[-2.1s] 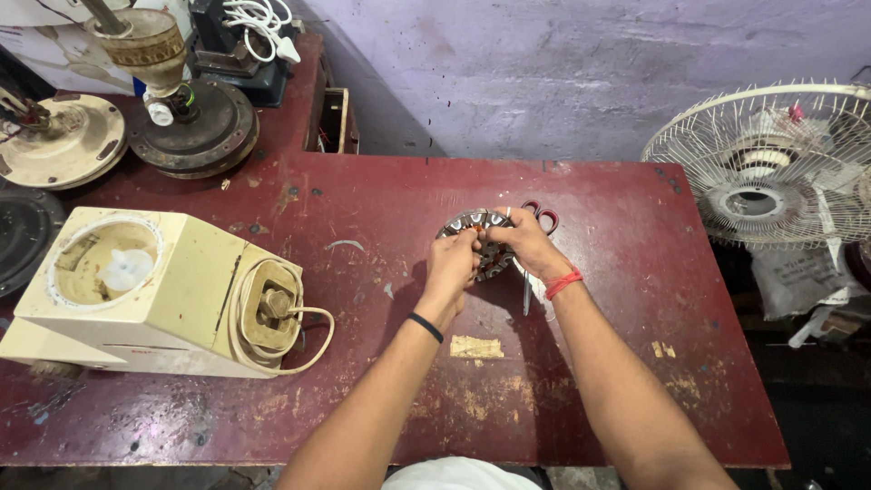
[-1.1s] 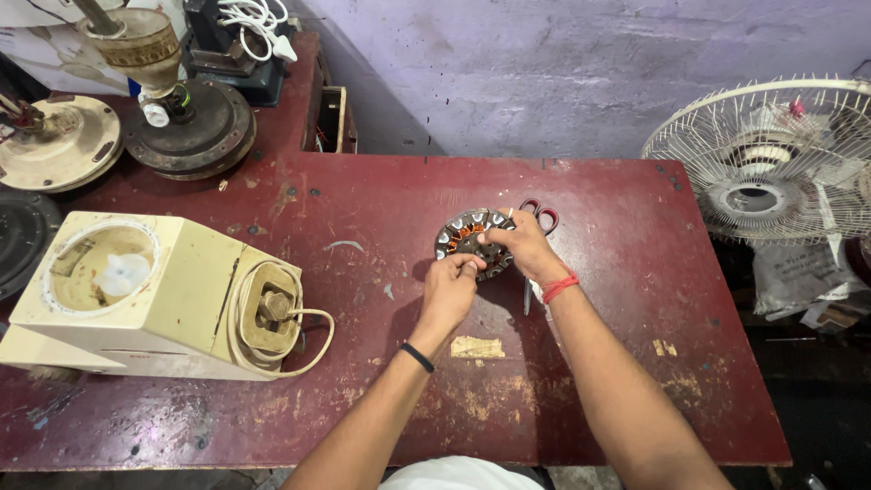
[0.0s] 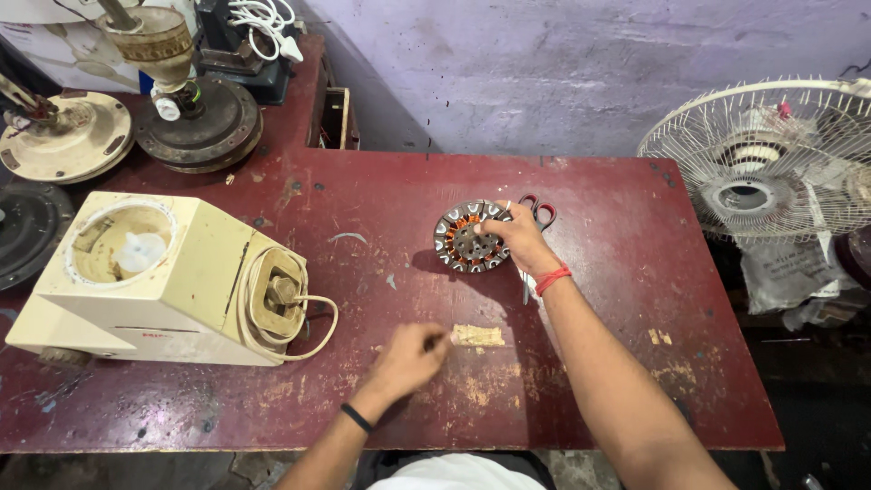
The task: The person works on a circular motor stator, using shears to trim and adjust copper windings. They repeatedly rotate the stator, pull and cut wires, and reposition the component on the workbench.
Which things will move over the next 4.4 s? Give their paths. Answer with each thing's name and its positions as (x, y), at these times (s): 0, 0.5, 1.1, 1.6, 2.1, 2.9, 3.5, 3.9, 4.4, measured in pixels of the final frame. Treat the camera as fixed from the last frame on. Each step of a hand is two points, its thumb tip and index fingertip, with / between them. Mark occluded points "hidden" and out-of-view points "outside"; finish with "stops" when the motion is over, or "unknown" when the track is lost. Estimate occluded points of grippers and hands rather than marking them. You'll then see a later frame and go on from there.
circular motor stator with copper windings: (474, 237) (470, 236) (457, 232) (455, 229) stops
left hand: (452, 333)/(454, 330) (459, 230)/(456, 208) (451, 222)/(449, 203) (453, 219)/(446, 198) (448, 211)/(445, 194) (449, 212)/(446, 197) (435, 203)/(443, 197) stops
right hand: (480, 229)/(476, 216) (478, 230)/(475, 216) (461, 226)/(461, 208) (457, 220)/(460, 208) (461, 213)/(459, 199) (457, 212)/(456, 201) (457, 209)/(455, 204) (458, 207)/(456, 203) (460, 222)/(472, 221)

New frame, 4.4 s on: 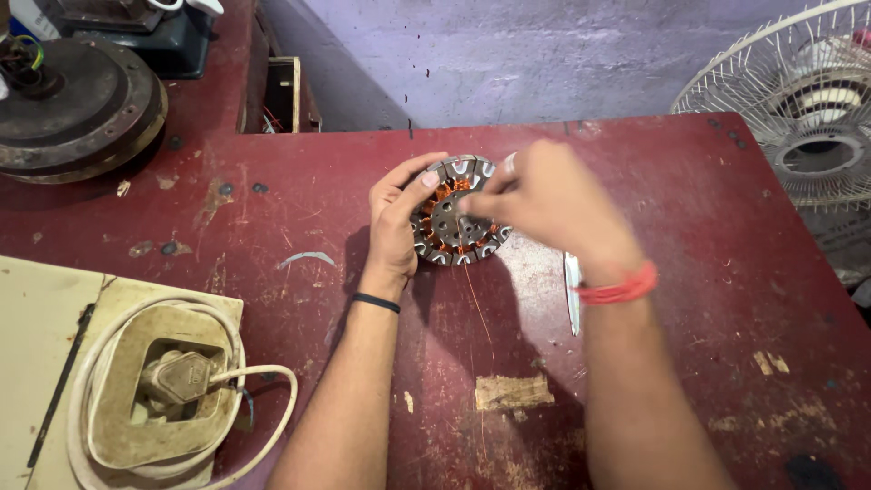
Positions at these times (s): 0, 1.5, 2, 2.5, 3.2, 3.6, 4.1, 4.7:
left hand: (431, 177)/(444, 159) (456, 185)/(450, 161) (452, 181)/(449, 160) (464, 188)/(455, 165) (469, 189)/(454, 160) (472, 186)/(455, 156) (474, 188)/(459, 148) (454, 188)/(464, 147)
right hand: (472, 202)/(489, 200) (480, 204)/(466, 176) (471, 212)/(464, 191) (506, 170)/(505, 162) (488, 154)/(501, 154) (506, 175)/(498, 170) (500, 160)/(499, 154) (459, 167)/(461, 161)

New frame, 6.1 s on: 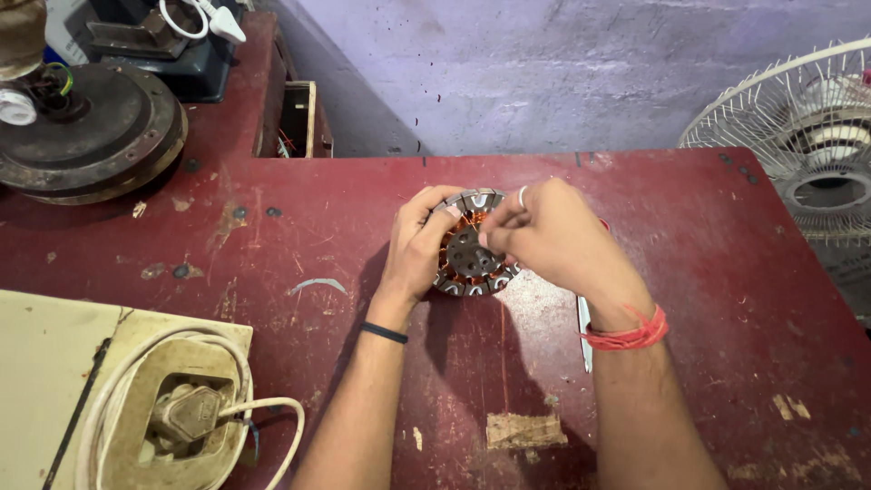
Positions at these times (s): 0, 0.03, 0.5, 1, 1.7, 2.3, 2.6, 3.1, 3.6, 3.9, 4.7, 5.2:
left hand: (451, 208)/(466, 200) (451, 209)/(467, 199) (443, 206)/(474, 200) (450, 214)/(475, 200) (455, 212)/(468, 214) (472, 215)/(471, 191) (466, 214)/(471, 190) (476, 217)/(470, 191) (472, 213)/(466, 193) (471, 211)/(467, 202) (467, 217)/(463, 203) (470, 219)/(463, 207)
right hand: (492, 237)/(490, 238) (489, 233)/(489, 234) (497, 213)/(503, 222) (505, 217)/(513, 229) (498, 282)/(491, 285) (396, 399)/(404, 392) (487, 219)/(498, 143) (479, 228)/(478, 177) (481, 216)/(487, 176) (479, 215)/(490, 173) (486, 221)/(495, 174) (485, 217)/(494, 180)

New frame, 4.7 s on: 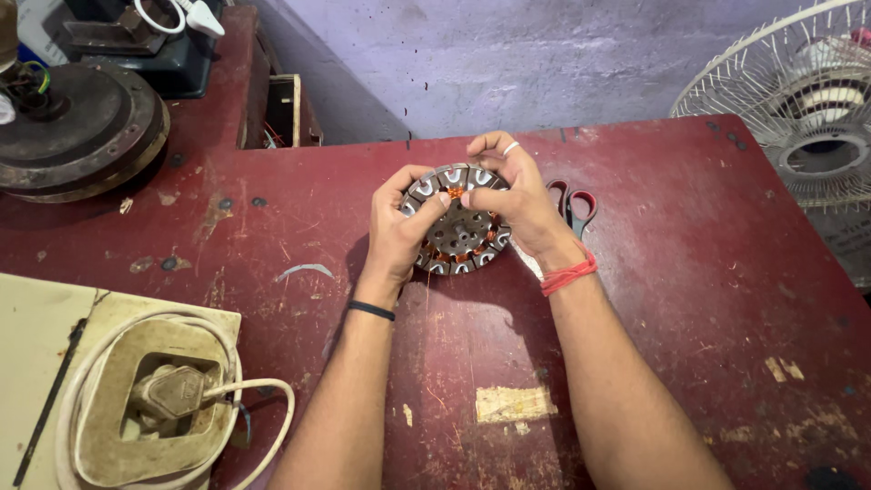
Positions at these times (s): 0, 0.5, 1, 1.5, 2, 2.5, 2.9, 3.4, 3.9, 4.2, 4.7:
left hand: (447, 196)/(443, 183) (451, 198)/(444, 187) (452, 198)/(444, 189) (444, 196)/(437, 192) (408, 185)/(421, 184) (410, 209)/(399, 210) (437, 242)/(420, 252) (446, 273)/(459, 275) (456, 292)/(479, 299) (421, 175)/(442, 175) (436, 160)/(422, 157)
right hand: (467, 199)/(473, 153) (466, 195)/(473, 159) (463, 198)/(474, 152) (457, 200)/(476, 163) (449, 202)/(450, 181) (450, 214)/(449, 200) (470, 197)/(469, 150) (470, 209)/(442, 183) (448, 225)/(436, 203) (455, 208)/(448, 190) (470, 182)/(460, 140)

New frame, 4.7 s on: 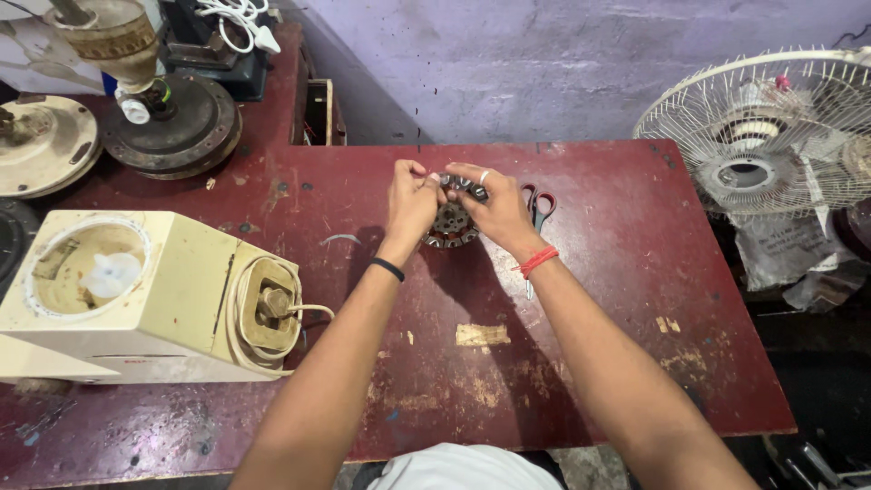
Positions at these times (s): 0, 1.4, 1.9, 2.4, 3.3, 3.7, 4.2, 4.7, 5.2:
left hand: (434, 174)/(425, 171) (447, 229)/(455, 228) (443, 236)/(453, 237) (432, 279)/(442, 278) (427, 260)/(427, 267) (450, 206)/(456, 214) (426, 307)/(441, 305) (435, 284)/(441, 289) (441, 231)/(454, 226)
right hand: (456, 194)/(451, 166) (458, 207)/(451, 191) (456, 206)/(454, 189) stops

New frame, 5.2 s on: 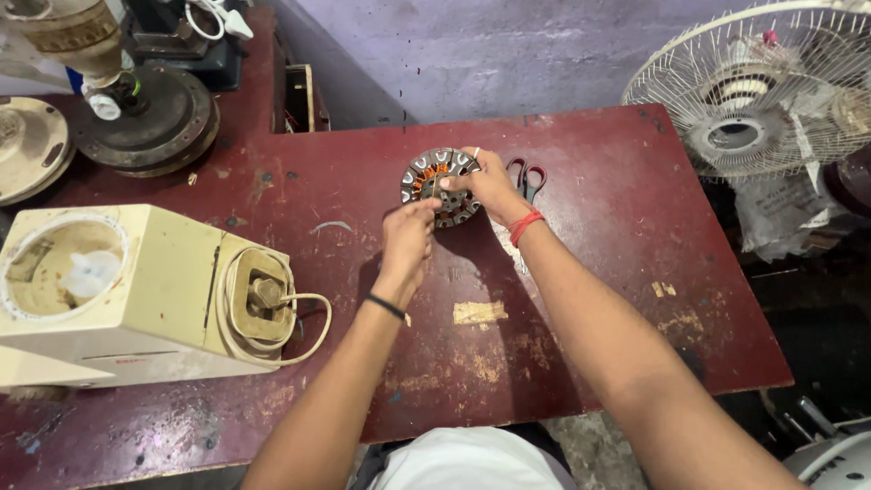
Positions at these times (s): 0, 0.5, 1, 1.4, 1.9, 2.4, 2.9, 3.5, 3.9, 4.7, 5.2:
red and black handled scissors: (524, 197) (524, 197) (524, 197) (524, 197) (524, 197) (492, 177) (468, 80) (437, 70) (434, 72) (434, 81) (448, 85)
left hand: (428, 212)/(440, 205) (414, 319)/(426, 313) (418, 212)/(433, 209) (420, 281)/(434, 274) (420, 224)/(366, 180) (443, 205)/(395, 151) (447, 206)/(402, 152) (447, 207)/(403, 153) (446, 208)/(401, 152) (446, 207)/(401, 151) (415, 195)/(412, 155)
right hand: (444, 183)/(444, 165) (442, 183)/(443, 164) (442, 182)/(442, 162) (442, 185)/(441, 166) (498, 206)/(516, 184) (503, 216)/(504, 215) (469, 135)/(471, 132) (449, 132)/(453, 127) (446, 132)/(452, 130) (445, 138)/(451, 134) (449, 144)/(454, 145)

